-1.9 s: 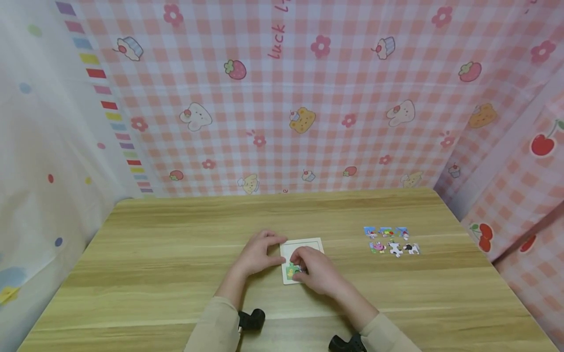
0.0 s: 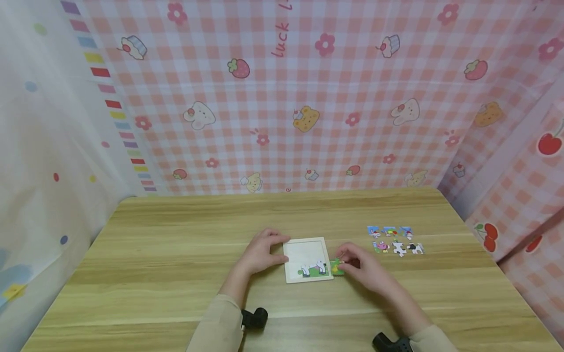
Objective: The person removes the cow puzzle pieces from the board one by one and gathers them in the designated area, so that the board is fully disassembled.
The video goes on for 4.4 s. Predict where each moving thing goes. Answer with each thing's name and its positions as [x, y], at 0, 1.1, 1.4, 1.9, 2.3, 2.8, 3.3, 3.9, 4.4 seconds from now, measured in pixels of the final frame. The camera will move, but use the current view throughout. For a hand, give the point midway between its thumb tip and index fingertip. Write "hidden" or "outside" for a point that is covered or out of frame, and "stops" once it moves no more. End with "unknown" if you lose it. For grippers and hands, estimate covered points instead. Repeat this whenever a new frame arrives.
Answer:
green puzzle piece with yellow chick: [337, 267] [380, 264] [384, 264] stops
right hand: [333, 258] [374, 254] [377, 254] [379, 254] [379, 253] [363, 255] [329, 263] [309, 266] [304, 266]

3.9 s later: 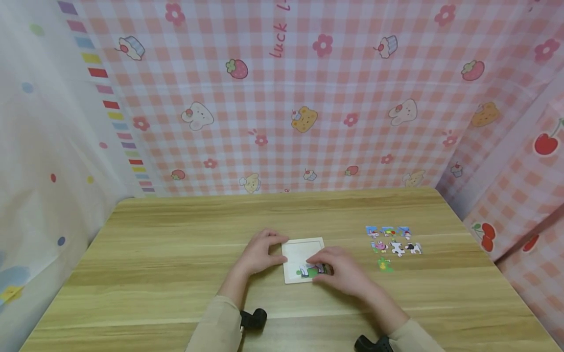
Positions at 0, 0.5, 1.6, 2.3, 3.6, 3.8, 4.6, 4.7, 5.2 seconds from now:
puzzle piece with cow's front legs: [305, 271] [305, 271] [305, 271] [305, 270] [306, 271] [308, 269] [345, 266] [352, 265] [378, 262]
right hand: [307, 267] [302, 266] [302, 268] [303, 267] [304, 265] [306, 264] [340, 261] [347, 260] [373, 256]

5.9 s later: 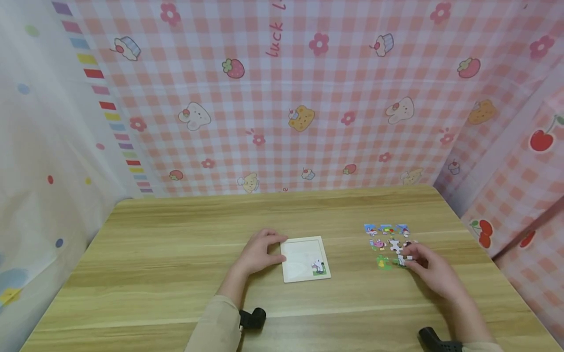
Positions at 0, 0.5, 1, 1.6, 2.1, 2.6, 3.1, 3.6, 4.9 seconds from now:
right hand: [396, 254] [396, 255] [395, 255] [394, 255] [394, 250] [359, 256] [330, 260] [316, 263] [312, 265]

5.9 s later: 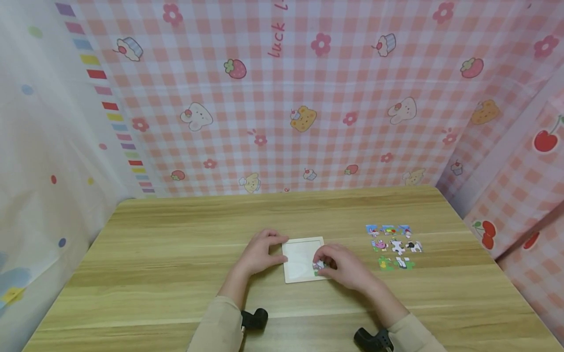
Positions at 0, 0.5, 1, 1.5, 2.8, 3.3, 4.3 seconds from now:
corner puzzle piece with cow's hind legs: [320, 267] [320, 266] [329, 266] [352, 266] [409, 266] [421, 263] hidden
right hand: [313, 264] [313, 260] [324, 258] [346, 258] [400, 255] [411, 253] unknown

